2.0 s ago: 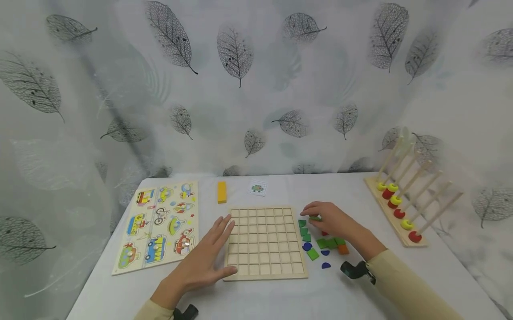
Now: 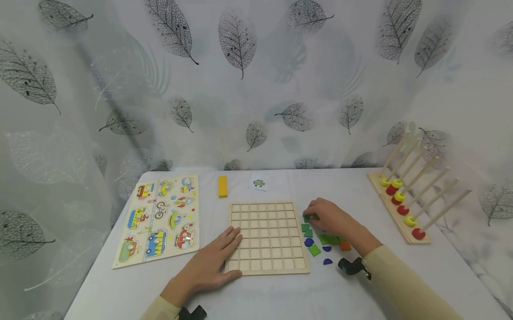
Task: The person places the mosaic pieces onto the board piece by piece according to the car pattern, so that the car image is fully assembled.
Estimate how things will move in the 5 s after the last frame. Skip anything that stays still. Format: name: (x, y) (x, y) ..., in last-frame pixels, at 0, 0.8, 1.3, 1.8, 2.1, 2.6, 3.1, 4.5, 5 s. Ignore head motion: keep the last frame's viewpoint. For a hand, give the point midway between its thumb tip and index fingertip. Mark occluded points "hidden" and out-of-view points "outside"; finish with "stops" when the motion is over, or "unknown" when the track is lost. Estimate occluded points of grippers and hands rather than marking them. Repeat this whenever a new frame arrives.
dark green quarter-circle tile: (307, 218) (307, 216) (301, 213) (288, 210) (281, 210) (267, 213) (258, 217) (254, 224) (256, 224)
right hand: (309, 220) (309, 218) (303, 215) (290, 213) (284, 212) (269, 214) (260, 219) (257, 225) (260, 222)

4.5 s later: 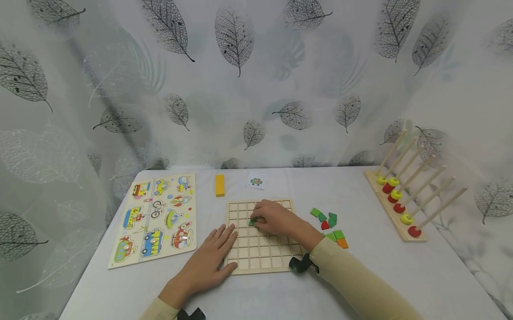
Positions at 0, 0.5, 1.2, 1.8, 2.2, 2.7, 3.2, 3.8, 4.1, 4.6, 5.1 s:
light green square tile: (315, 212) (315, 212) (315, 212) (315, 212) (314, 213) (315, 213) (311, 209) (303, 208) (299, 207) (288, 208) (276, 209)
right hand: (254, 224) (258, 221) (307, 205) (318, 213) (318, 216) (317, 215) (314, 212) (306, 210) (302, 210) (291, 210) (278, 212)

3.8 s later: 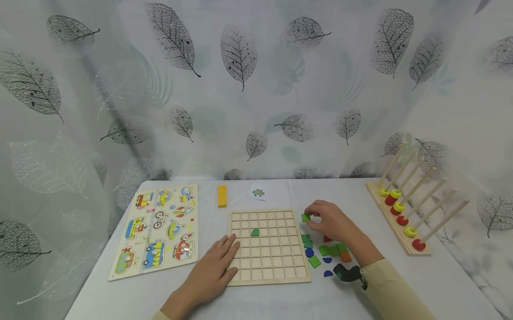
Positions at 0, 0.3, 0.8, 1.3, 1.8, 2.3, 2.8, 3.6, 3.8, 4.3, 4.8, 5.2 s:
light green square tile: (305, 218) (302, 217) (290, 218) (278, 219) (268, 223) (265, 230) stops
right hand: (308, 221) (304, 221) (293, 221) (280, 223) (270, 225) (266, 231) (264, 234) (270, 228) (277, 225) (298, 221) (318, 221) (327, 227)

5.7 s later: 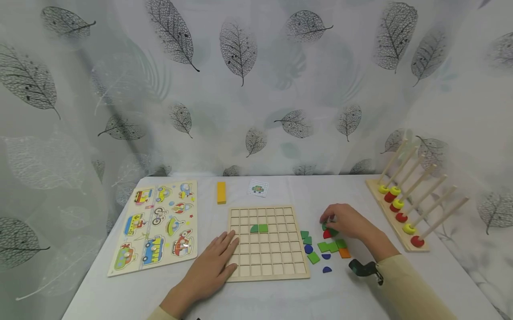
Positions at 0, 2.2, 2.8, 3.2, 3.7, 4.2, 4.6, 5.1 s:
dark green quarter-circle tile: (325, 226) (313, 217) (301, 215) (293, 215) (285, 217) (277, 221) (274, 225) (272, 228)
right hand: (325, 225) (314, 220) (303, 218) (295, 217) (286, 219) (279, 224) (275, 228) (273, 229)

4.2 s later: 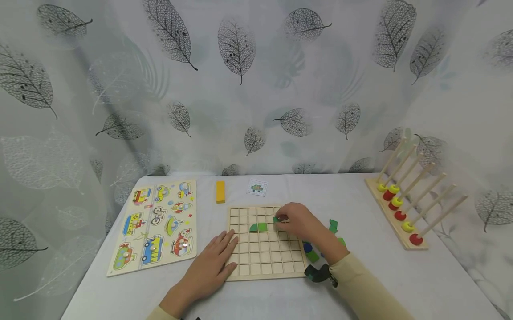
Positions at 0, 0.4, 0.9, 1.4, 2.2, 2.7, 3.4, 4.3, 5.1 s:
dark green quarter-circle tile: (333, 223) (333, 223) (333, 223) (333, 223) (333, 223) (333, 223) (334, 223) (334, 220) (316, 214)
right hand: (278, 223) (274, 227) (272, 228) (272, 228) (299, 216) (324, 215) (337, 225) (337, 222) (319, 217)

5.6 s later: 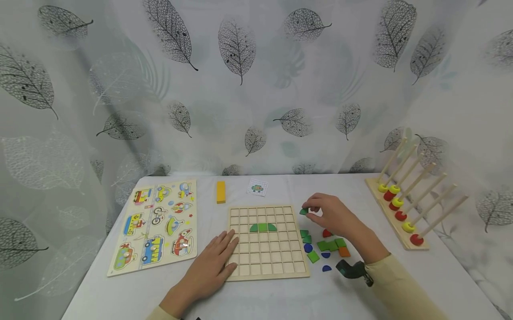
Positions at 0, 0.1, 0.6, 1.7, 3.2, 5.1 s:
dark green quarter-circle tile: (304, 212) (301, 212) (288, 213) (257, 223) (244, 236) (245, 238)
right hand: (307, 214) (305, 214) (292, 215) (258, 226) (244, 240) (296, 223)

